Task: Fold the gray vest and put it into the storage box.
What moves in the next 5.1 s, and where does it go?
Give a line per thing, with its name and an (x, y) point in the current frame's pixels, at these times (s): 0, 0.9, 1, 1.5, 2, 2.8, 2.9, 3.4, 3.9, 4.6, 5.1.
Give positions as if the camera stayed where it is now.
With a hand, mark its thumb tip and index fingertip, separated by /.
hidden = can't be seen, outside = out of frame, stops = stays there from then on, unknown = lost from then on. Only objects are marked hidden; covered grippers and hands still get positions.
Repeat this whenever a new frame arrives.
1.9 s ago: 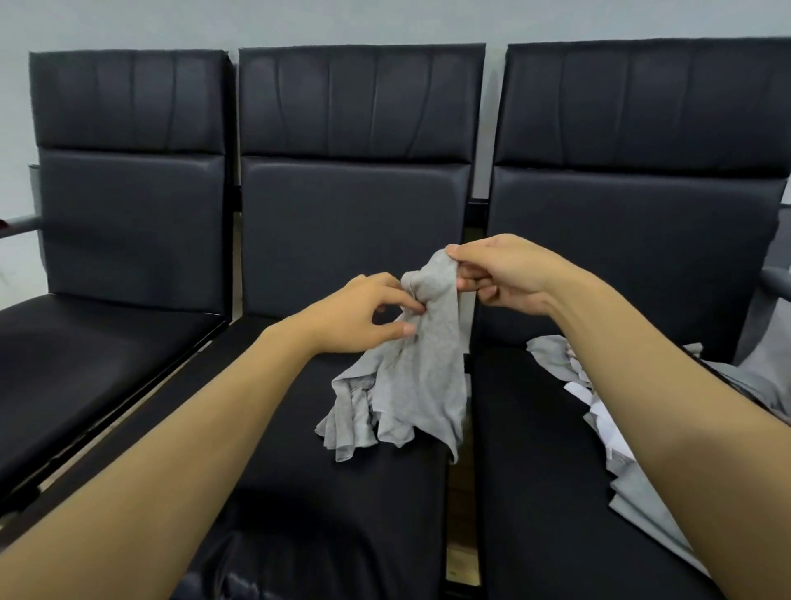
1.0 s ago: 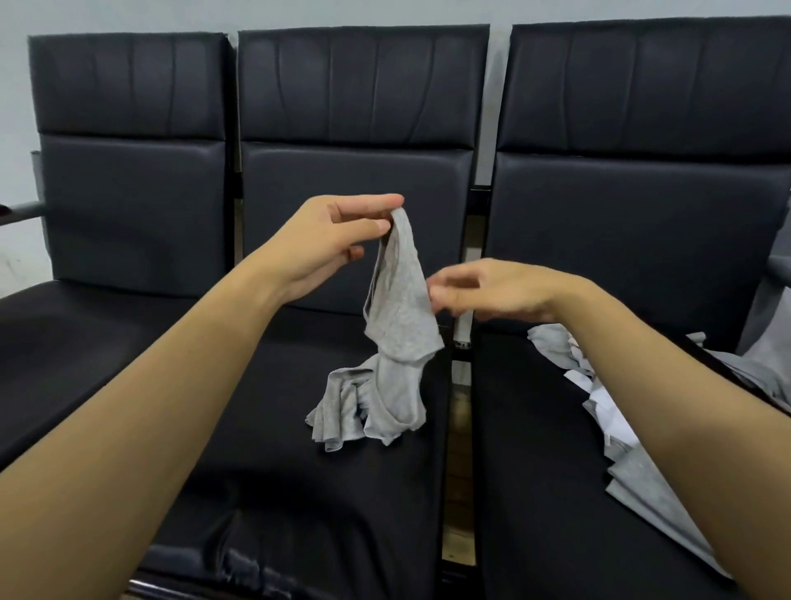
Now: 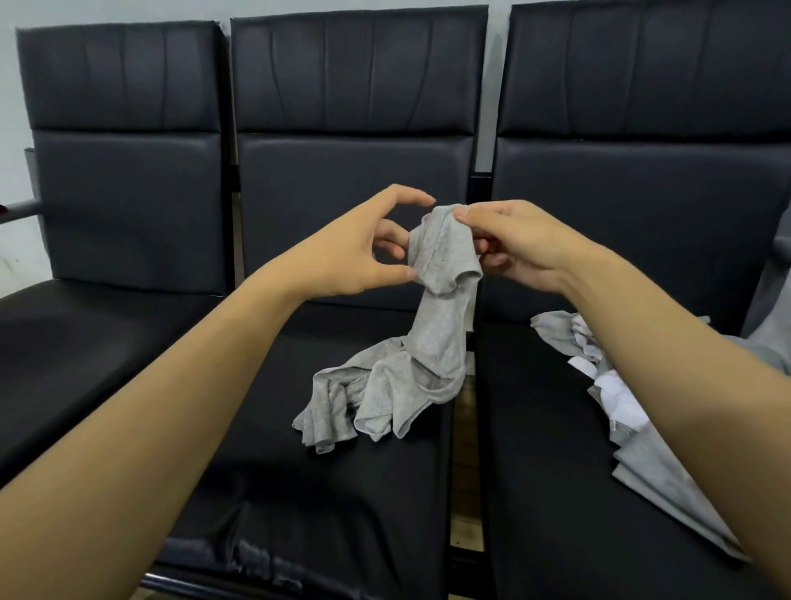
gray vest: (426, 340) (393, 361) (397, 358) (400, 326) (403, 313) (413, 268) (419, 263) (408, 282) (401, 299) (414, 315) (426, 323)
left hand: (415, 274)/(432, 213) (393, 207)/(398, 209) (388, 201)/(392, 203) (316, 175)/(321, 182) (275, 173)/(278, 188) outside outside (276, 11)/outside (309, 58)/(315, 63) (406, 94)/(415, 90) (435, 104)/(396, 89)
right hand: (455, 218)/(437, 229) (389, 315)/(397, 318) (394, 313)/(406, 321) (472, 293)/(468, 294) (526, 240)/(506, 252) (578, 7)/outside outside (550, 53)/(533, 39) (505, 68)/(488, 75) (440, 90)/(431, 86) (435, 121)/(407, 123)

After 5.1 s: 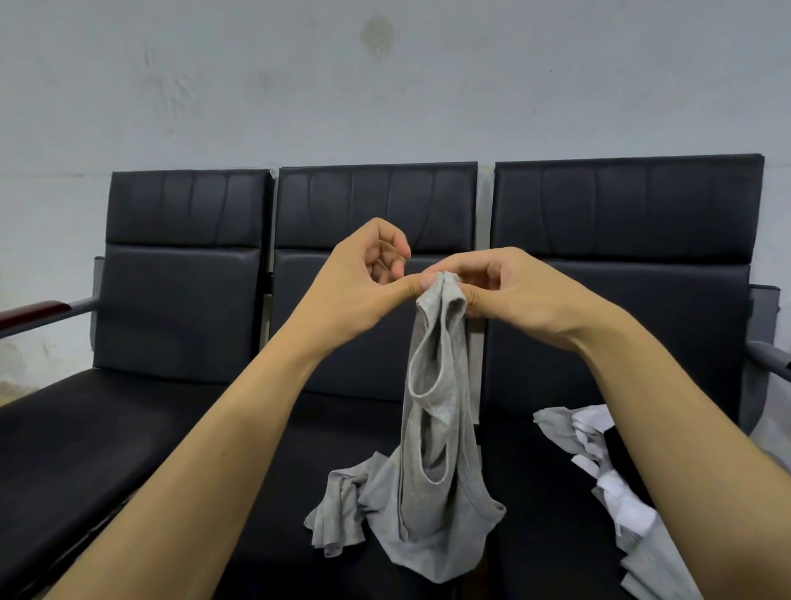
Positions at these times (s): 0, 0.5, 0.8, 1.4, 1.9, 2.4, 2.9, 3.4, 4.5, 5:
gray vest: (433, 433) (453, 402) (469, 395) (468, 391) (456, 397) (390, 342) (406, 409) (415, 417) (382, 410) (395, 395)
left hand: (436, 276)/(409, 262) (449, 355)/(436, 324) (458, 390)/(436, 357) (467, 401)/(456, 376) (439, 376)/(431, 393) (394, 259)/(416, 271) (418, 280)/(428, 292) (411, 270)/(408, 299) (346, 247)/(332, 259) (328, 286)/(330, 294)
right hand: (436, 288)/(417, 284) (489, 204)/(491, 212) (509, 205)/(510, 213) (512, 202)/(512, 207) (523, 213)/(523, 225) (541, 196)/(534, 207) (522, 242)/(515, 253) (499, 267)/(494, 282) (432, 393)/(417, 388) (450, 316)/(455, 338)

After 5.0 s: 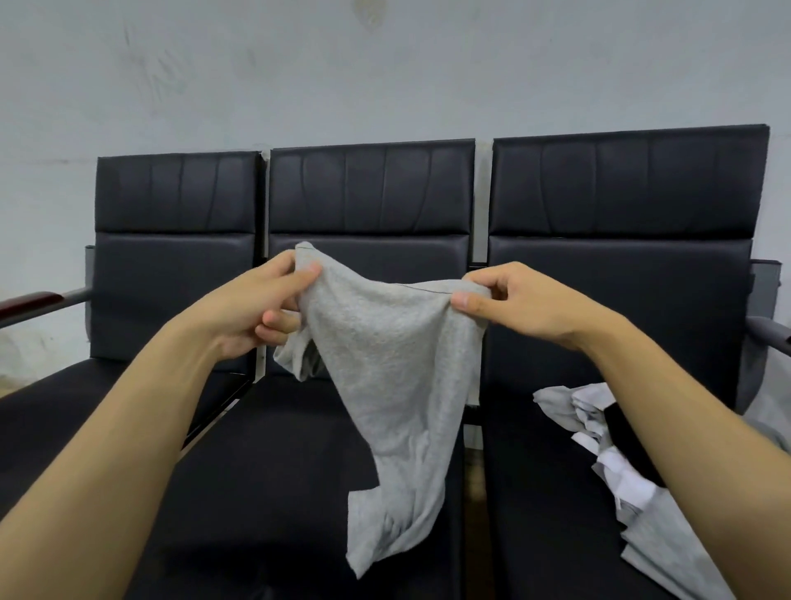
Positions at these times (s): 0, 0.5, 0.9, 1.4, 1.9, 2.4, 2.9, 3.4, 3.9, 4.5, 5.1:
gray vest: (395, 377) (388, 389) (394, 371) (396, 378) (388, 321) (365, 366) (397, 307) (340, 572) (347, 516) (351, 520) (349, 523)
left hand: (324, 268)/(327, 276) (341, 303)/(332, 267) (331, 243)/(340, 233) (321, 262)/(319, 266) (309, 223)/(310, 222) (298, 268)/(298, 272) (318, 229)/(318, 229) (272, 523)/(270, 518) (301, 440)/(296, 443) (305, 456)/(299, 452) (319, 483)/(314, 464)
right hand: (450, 296)/(455, 318) (456, 283)/(457, 290) (478, 239)/(460, 242) (468, 246)/(470, 261) (464, 206)/(453, 225) (443, 241)/(436, 261) (464, 209)/(463, 237) (406, 546)/(445, 550) (398, 419)/(401, 441) (395, 441)/(404, 457) (378, 463)/(391, 480)

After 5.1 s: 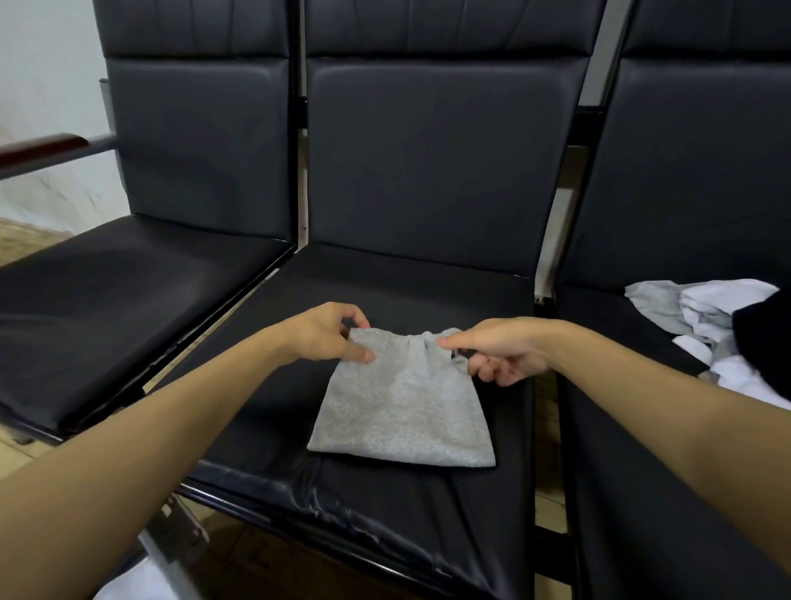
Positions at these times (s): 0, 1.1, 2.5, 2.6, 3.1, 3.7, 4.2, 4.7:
gray vest: (403, 401) (393, 398) (400, 384) (399, 382) (394, 382) (391, 368) (387, 373) (389, 375)
left hand: (371, 359)/(366, 339) (400, 356)/(388, 356) (363, 343)/(361, 334) (362, 341)/(359, 338) (349, 342)/(352, 329) (334, 336)/(337, 324) (351, 337)/(364, 300) (365, 352)/(369, 338)
right hand: (438, 345)/(451, 364) (434, 332)/(436, 341) (437, 279)/(429, 299) (439, 287)/(438, 303) (425, 335)/(433, 360) (432, 291)/(417, 305) (409, 321)/(419, 337) (414, 337)/(412, 335)

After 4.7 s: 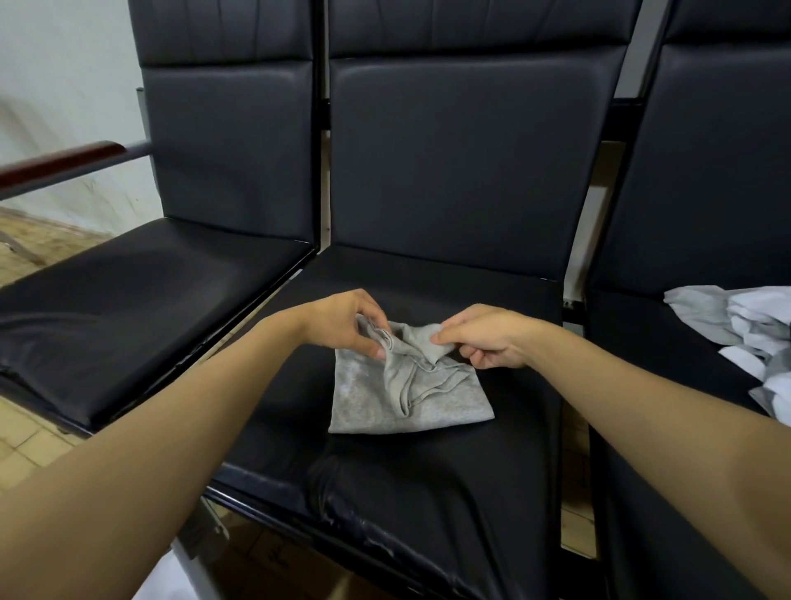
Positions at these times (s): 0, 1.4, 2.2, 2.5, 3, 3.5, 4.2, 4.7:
gray vest: (408, 381) (399, 388) (396, 367) (404, 389) (415, 387) (418, 382) (427, 379) (430, 381)
left hand: (384, 357)/(388, 343) (368, 346)/(361, 334) (359, 339)/(364, 313) (347, 388)/(352, 372) (356, 387)/(361, 373) (358, 386)/(361, 371) (383, 388)/(367, 400) (383, 402)/(390, 373)
right hand: (434, 342)/(432, 341) (377, 372)/(409, 355) (453, 325)/(444, 311) (477, 361)/(468, 348) (456, 365)/(447, 333) (469, 342)/(459, 325) (512, 366)/(493, 346) (488, 347)/(467, 327)

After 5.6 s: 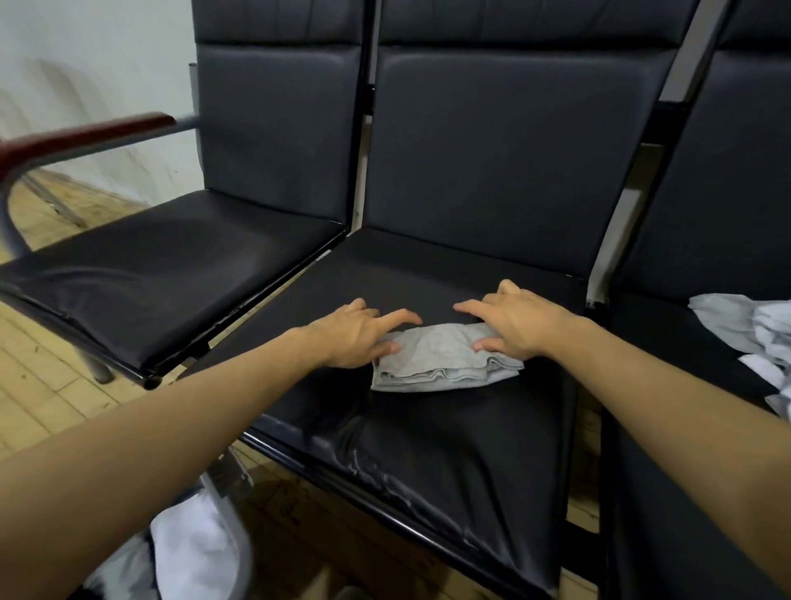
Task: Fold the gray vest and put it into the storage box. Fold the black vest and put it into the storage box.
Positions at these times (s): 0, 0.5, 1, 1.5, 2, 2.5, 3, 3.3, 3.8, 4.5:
gray vest: (442, 356) (407, 343) (128, 450) outside outside outside hidden hidden hidden hidden
black vest: outside outside outside outside outside outside outside outside outside (615, 239)
left hand: (397, 347)/(414, 321) (355, 336)/(357, 320) (53, 434)/(71, 410) outside outside (86, 455)/(110, 457) (566, 331)/(560, 343) (620, 350)/(613, 361) (654, 266)/(665, 278) (621, 105)/(585, 133)
right hand: (472, 343)/(456, 300) (441, 334)/(453, 325) (198, 417)/(217, 401) outside outside (170, 462)/(181, 476) (692, 338)/(689, 349) outside outside (657, 55)/(653, 83)

